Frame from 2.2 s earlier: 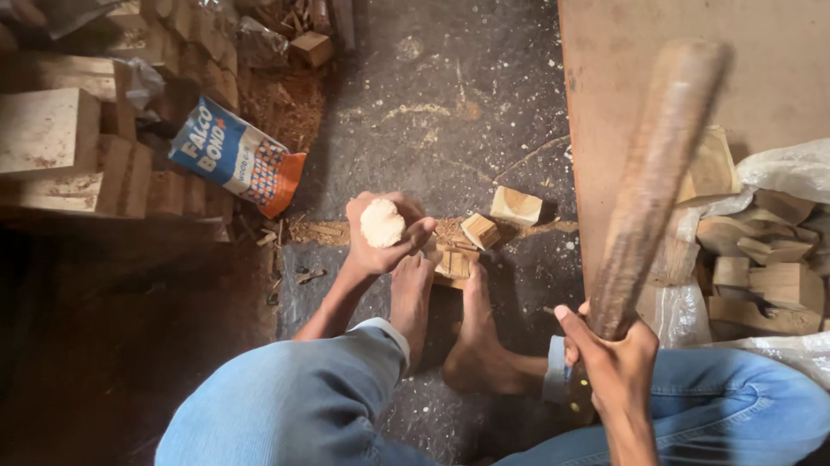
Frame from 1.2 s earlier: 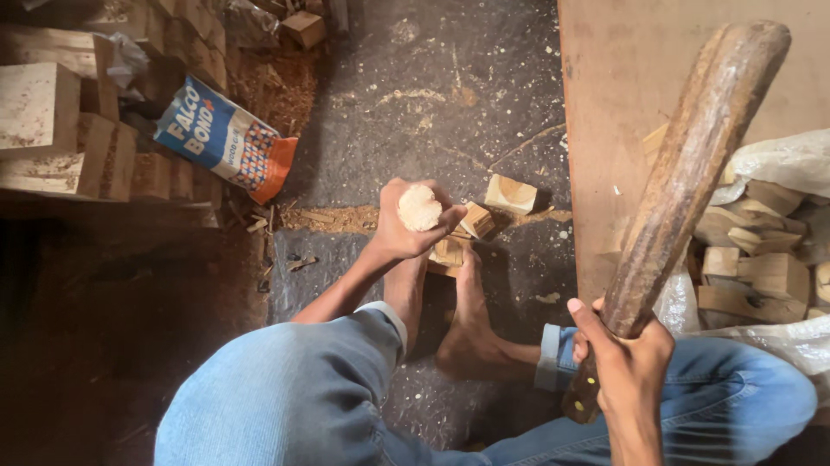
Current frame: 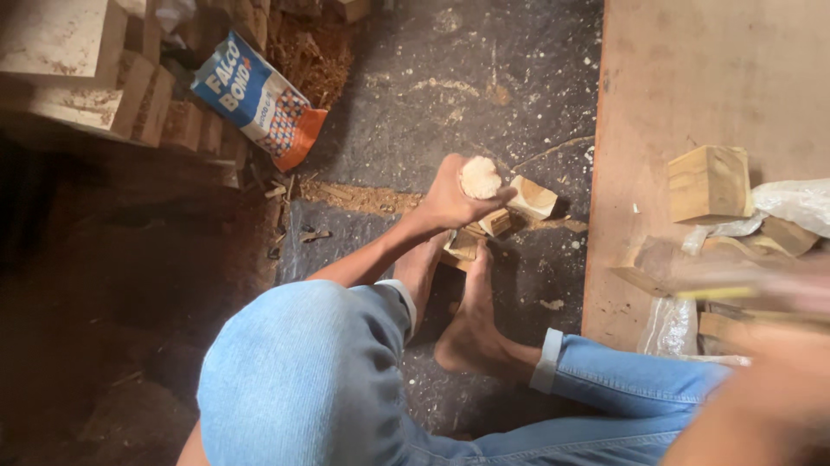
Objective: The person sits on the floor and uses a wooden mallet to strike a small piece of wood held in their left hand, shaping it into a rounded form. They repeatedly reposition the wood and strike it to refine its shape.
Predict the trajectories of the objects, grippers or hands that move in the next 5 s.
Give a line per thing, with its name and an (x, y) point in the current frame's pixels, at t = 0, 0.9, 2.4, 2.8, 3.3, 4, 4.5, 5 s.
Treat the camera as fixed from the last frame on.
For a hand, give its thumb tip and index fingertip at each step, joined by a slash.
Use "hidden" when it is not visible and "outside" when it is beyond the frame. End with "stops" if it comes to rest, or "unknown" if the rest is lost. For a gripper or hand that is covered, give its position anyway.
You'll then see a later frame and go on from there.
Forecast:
long wooden mallet club: (791, 285) (822, 401) (806, 347) (802, 344) (808, 361) (802, 331) outside (791, 154)
chisel with pale mushroomed wooden handle: (480, 179) (469, 194) (477, 181) (474, 186) (481, 182) (493, 171) (494, 176) (486, 177)
right hand: (613, 281)/(638, 263) (778, 356)/(816, 367) (708, 326)/(739, 339) (702, 330)/(729, 337) (720, 342)/(741, 356) (615, 312)/(646, 290) (625, 307)/(663, 277) (691, 294)/(731, 292)

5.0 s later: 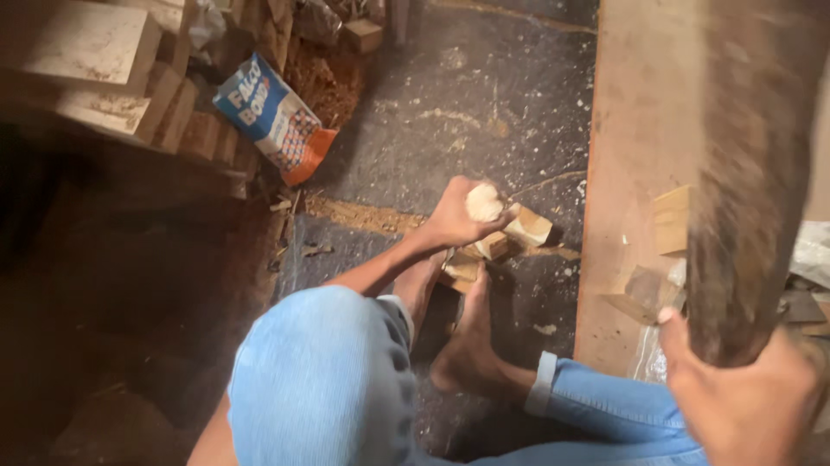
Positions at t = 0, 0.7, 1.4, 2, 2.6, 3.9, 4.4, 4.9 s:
long wooden mallet club: (752, 194) (512, 398) (484, 417) stops
chisel with pale mushroomed wooden handle: (484, 203) (350, 224) (296, 274) (309, 272) (310, 275) (312, 274) (315, 276) (299, 273)
small wooden block: (464, 267) (464, 267) (467, 261) (467, 261) (488, 245) hidden (600, 324) (600, 324)
thin flat wooden offcut: hidden hidden hidden hidden hidden (460, 234) (460, 224) (460, 215)
left hand: (511, 215)/(500, 215) (429, 201)/(423, 209) (434, 244)/(435, 260) (433, 248)/(421, 247) (434, 253)/(429, 255) (437, 258)/(437, 256) (425, 258)/(424, 258) (449, 256)/(450, 256)
right hand: (670, 316)/(704, 315) (558, 414)/(538, 396) (468, 284)/(479, 248) (459, 275)/(464, 244) (482, 255)/(499, 230) (564, 314)/(588, 296) (456, 244)/(459, 232) (455, 222)/(470, 201)

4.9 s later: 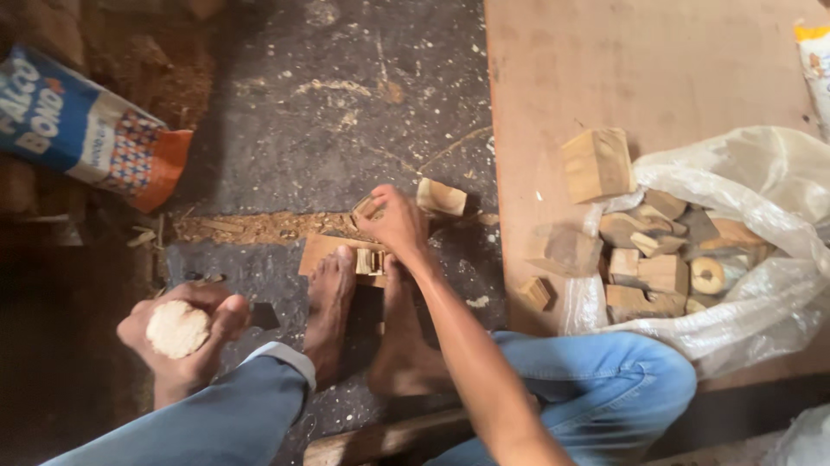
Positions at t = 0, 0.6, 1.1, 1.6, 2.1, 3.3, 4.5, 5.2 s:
chisel with pale mushroomed wooden handle: (178, 329) (196, 319) (194, 319) (204, 317) (206, 314) (210, 326) (200, 331) (221, 320)
thin flat wooden offcut: (368, 207) (511, 274) stops
left hand: (361, 261)/(364, 258) (354, 261)/(356, 257) (349, 263)/(345, 251) (349, 262)/(344, 249) (351, 262)/(346, 250) (264, 297)/(251, 315) (254, 302)/(240, 318) (345, 258)/(347, 258)
right hand: (362, 219)/(374, 191) (504, 282)/(517, 273) (368, 285)/(379, 237) (366, 285)/(356, 239) (363, 281)/(359, 243) (367, 263)/(357, 227) (376, 273)/(381, 252) (366, 265)/(365, 248)

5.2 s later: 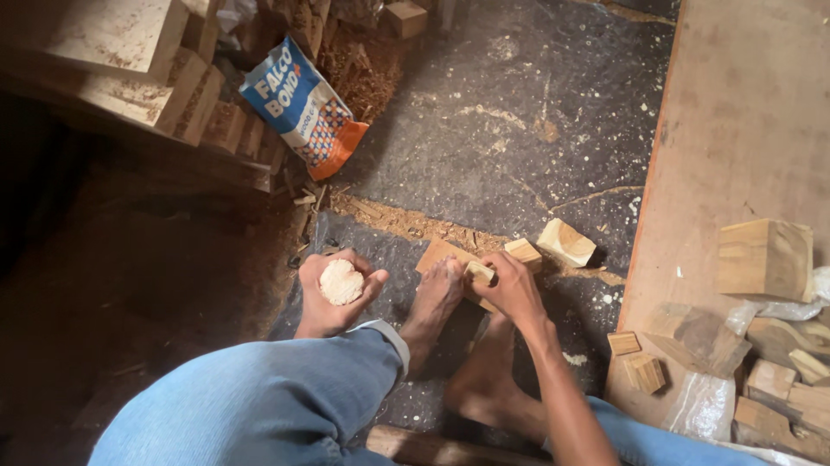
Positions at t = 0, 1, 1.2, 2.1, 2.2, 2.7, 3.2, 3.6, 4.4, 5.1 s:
long wooden mallet club: (473, 457) (473, 457) (473, 457) (473, 457) (473, 457) (473, 457) (473, 457) (473, 457) (473, 457) (491, 459)
chisel with pale mushroomed wooden handle: (341, 282) (336, 276) (335, 276) (341, 276) (341, 275) (337, 277) (342, 278) (343, 275) (474, 249) (495, 295)
small striped wood piece: (480, 272) (484, 272) (483, 272) (480, 275) (480, 275) (475, 279) (484, 277) (480, 275) (507, 282) (507, 282)
left hand: (458, 265)/(458, 266) (467, 267)/(468, 260) (464, 271)/(465, 259) (465, 269)/(464, 266) (465, 272)/(466, 265) (466, 271)/(469, 268) (468, 261)/(476, 272) (474, 256)/(484, 271) (519, 263)/(502, 261) (531, 311)/(518, 305)
right hand: (477, 277)/(482, 261) (476, 286)/(488, 263) (476, 285)/(486, 261) (474, 289)/(480, 261) (473, 288)/(480, 259) (476, 275)/(478, 259) (478, 287)/(484, 265) (481, 287)/(483, 263) (502, 383)/(507, 366) outside/(498, 448)

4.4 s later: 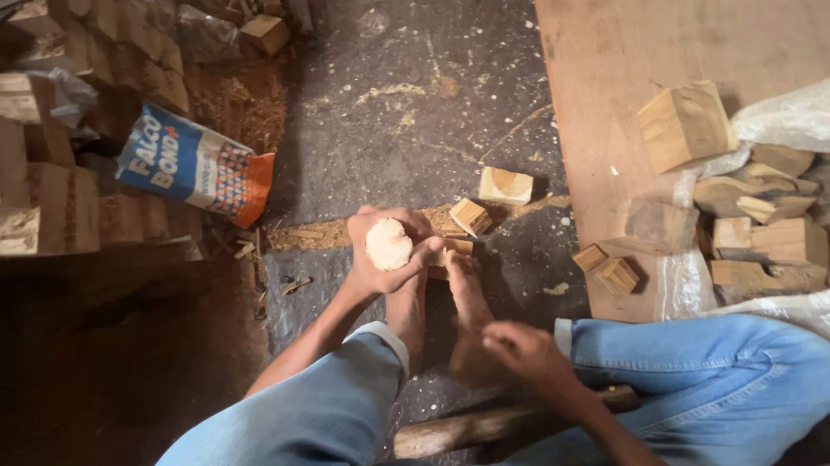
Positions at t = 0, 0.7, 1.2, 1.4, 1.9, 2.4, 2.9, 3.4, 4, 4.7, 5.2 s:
long wooden mallet club: (512, 422) (516, 418) (691, 406) (808, 399) (815, 364) (752, 330) (736, 212) (662, 248) outside (555, 243) (685, 234)
chisel with pale mushroomed wooden handle: (388, 243) (428, 277) (440, 247) (448, 282) (458, 230) (469, 222) (464, 232) (414, 247) (434, 210) (430, 234) (411, 251)
left hand: (435, 239)/(419, 243) (467, 277)/(453, 276) (481, 268)/(467, 254) (488, 296)/(469, 284) (492, 249)/(491, 233) (492, 240)/(489, 235) (490, 245)/(483, 239) (457, 251)/(439, 253) (470, 226)/(455, 234) (466, 238)/(456, 235) (453, 255)/(437, 258)
right hand: (488, 347)/(487, 330) (522, 423)/(516, 405) (731, 346)/(759, 321) outside outside (606, 314)/(629, 280) (642, 334)/(665, 326) (598, 343)/(611, 338) (738, 334)/(759, 328) (587, 338)/(626, 313) (618, 340)/(633, 333)

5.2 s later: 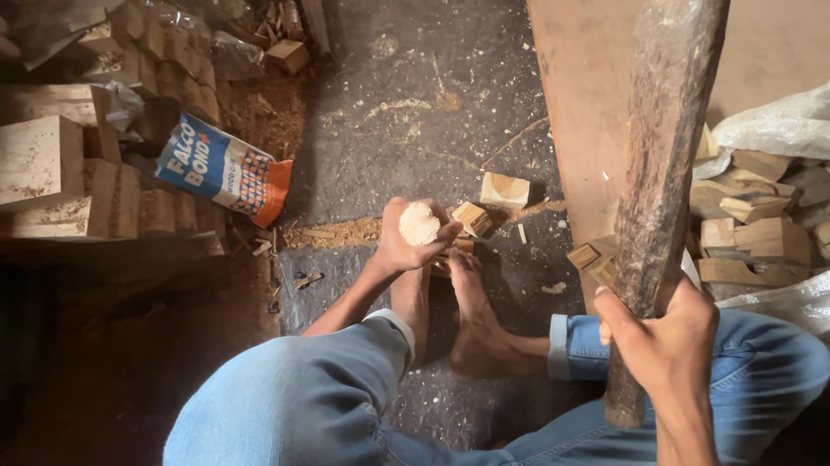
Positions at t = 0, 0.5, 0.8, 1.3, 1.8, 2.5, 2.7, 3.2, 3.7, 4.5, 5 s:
long wooden mallet club: (658, 194) (727, 217) (754, 321) (542, 212) (658, 199) (716, 291) (513, 238) (496, 247) (559, 217) (594, 247) (552, 368)
chisel with pale mushroomed wooden handle: (419, 224) (434, 207) (431, 184) (429, 192) (407, 210) (431, 205) (433, 219) (427, 217) (396, 200) (406, 212) (339, 227)
left hand: (457, 227)/(442, 230) (464, 217)/(448, 220) (465, 191)/(453, 203) (461, 207)/(447, 209) (447, 211)/(431, 217) (463, 213)/(445, 219) (459, 219)/(448, 211) (451, 220)/(444, 205) (432, 200)/(415, 208) (443, 208)/(429, 216) (376, 204)/(362, 220)
right hand: (605, 292)/(618, 286) (650, 284)/(660, 281) (749, 264)/(774, 266) (565, 301)/(601, 275) (602, 294)/(617, 292) (651, 272)/(658, 262) (573, 295)/(597, 267) (538, 315)/(565, 278) (541, 298)/(557, 279) (575, 312)/(592, 310) (570, 374)/(536, 350)

